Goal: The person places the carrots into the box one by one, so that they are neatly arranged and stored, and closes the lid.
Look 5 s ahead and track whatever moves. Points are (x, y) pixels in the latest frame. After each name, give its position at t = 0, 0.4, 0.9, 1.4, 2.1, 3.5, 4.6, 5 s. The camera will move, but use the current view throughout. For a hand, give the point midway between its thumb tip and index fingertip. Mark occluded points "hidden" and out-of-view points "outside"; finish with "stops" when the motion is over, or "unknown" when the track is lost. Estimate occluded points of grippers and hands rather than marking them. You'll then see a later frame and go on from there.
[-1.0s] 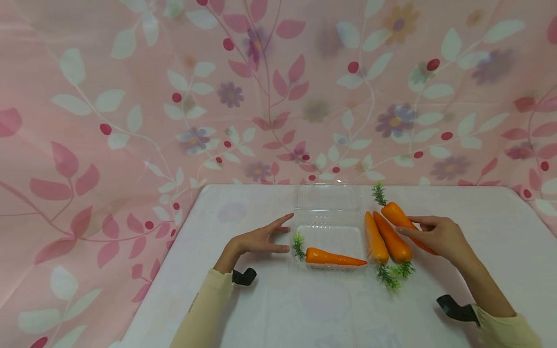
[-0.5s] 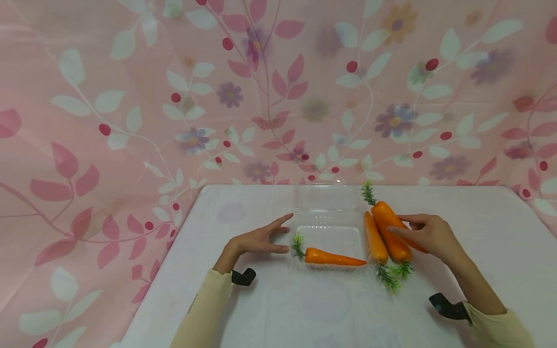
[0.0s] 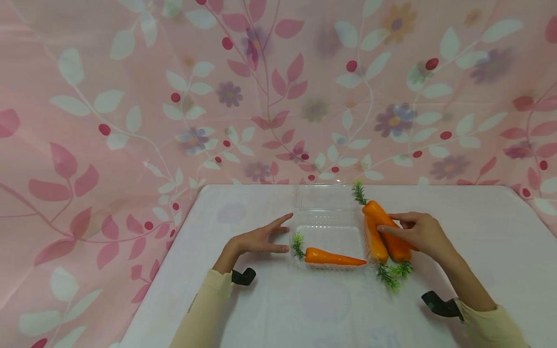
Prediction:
orange carrot with green top: (385, 221) (376, 221) (368, 222) (361, 223) (348, 226) (332, 243) stops
right hand: (385, 225) (377, 225) (368, 226) (361, 227) (345, 231) (327, 246) (330, 249) (330, 249)

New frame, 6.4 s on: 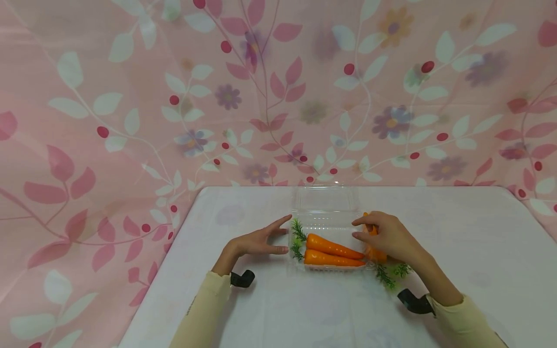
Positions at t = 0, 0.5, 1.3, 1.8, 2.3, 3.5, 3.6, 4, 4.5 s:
right hand: (352, 234) (366, 231) (387, 231) (394, 233) (395, 237) (394, 243) (395, 243) (397, 245) (398, 247)

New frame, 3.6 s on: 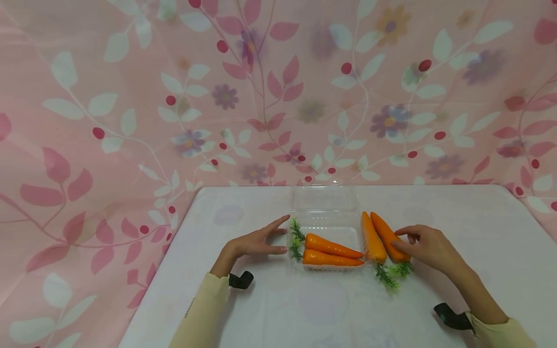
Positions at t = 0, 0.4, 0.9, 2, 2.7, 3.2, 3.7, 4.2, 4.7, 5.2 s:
orange carrot with green top: (391, 240) (394, 242) (395, 242) (398, 242) (397, 242) (399, 240) stops
right hand: (393, 242) (396, 244) (397, 246) (400, 254) (399, 274) (408, 284) (405, 281) (407, 276) (407, 260) (412, 255)

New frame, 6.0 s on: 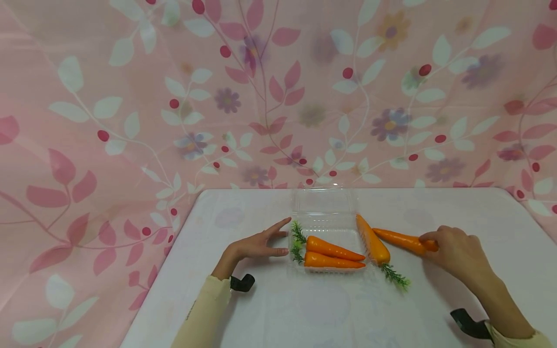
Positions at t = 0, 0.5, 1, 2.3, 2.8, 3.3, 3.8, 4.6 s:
orange carrot with green top: (406, 242) (412, 239) (418, 244) (429, 249) (427, 248) (428, 248) (425, 246) (398, 230)
right hand: (423, 253) (429, 245) (429, 237) (429, 229) (428, 238) (422, 240) (418, 239) (388, 226)

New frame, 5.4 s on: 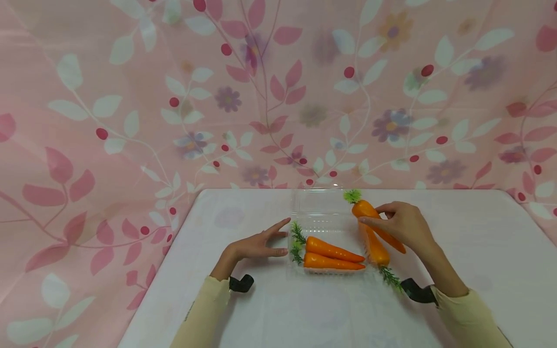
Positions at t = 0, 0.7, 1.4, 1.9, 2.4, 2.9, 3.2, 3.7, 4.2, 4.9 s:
orange carrot with green top: (378, 223) (355, 218) (338, 222) (333, 229) (331, 234) stops
right hand: (367, 220) (344, 217) (326, 222) (323, 229) (321, 235) (322, 237) (324, 237) (330, 238) (329, 234) (343, 226)

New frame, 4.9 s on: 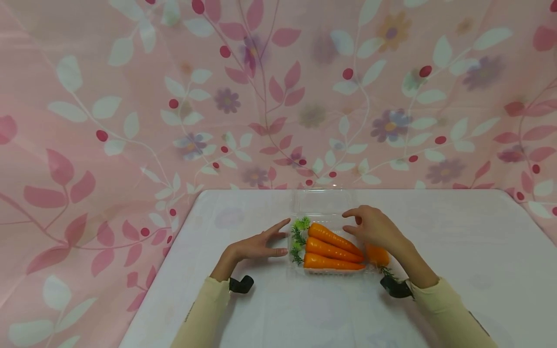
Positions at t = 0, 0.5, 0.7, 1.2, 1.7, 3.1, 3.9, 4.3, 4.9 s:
lighter orange carrot with green top: (377, 252) (377, 252) (377, 252) (377, 252) (377, 252) (374, 245) (385, 239) (388, 236) (391, 236)
right hand: (342, 226) (352, 225) (356, 224) (365, 226) (370, 230) (371, 243) (384, 239) (389, 237) (395, 237)

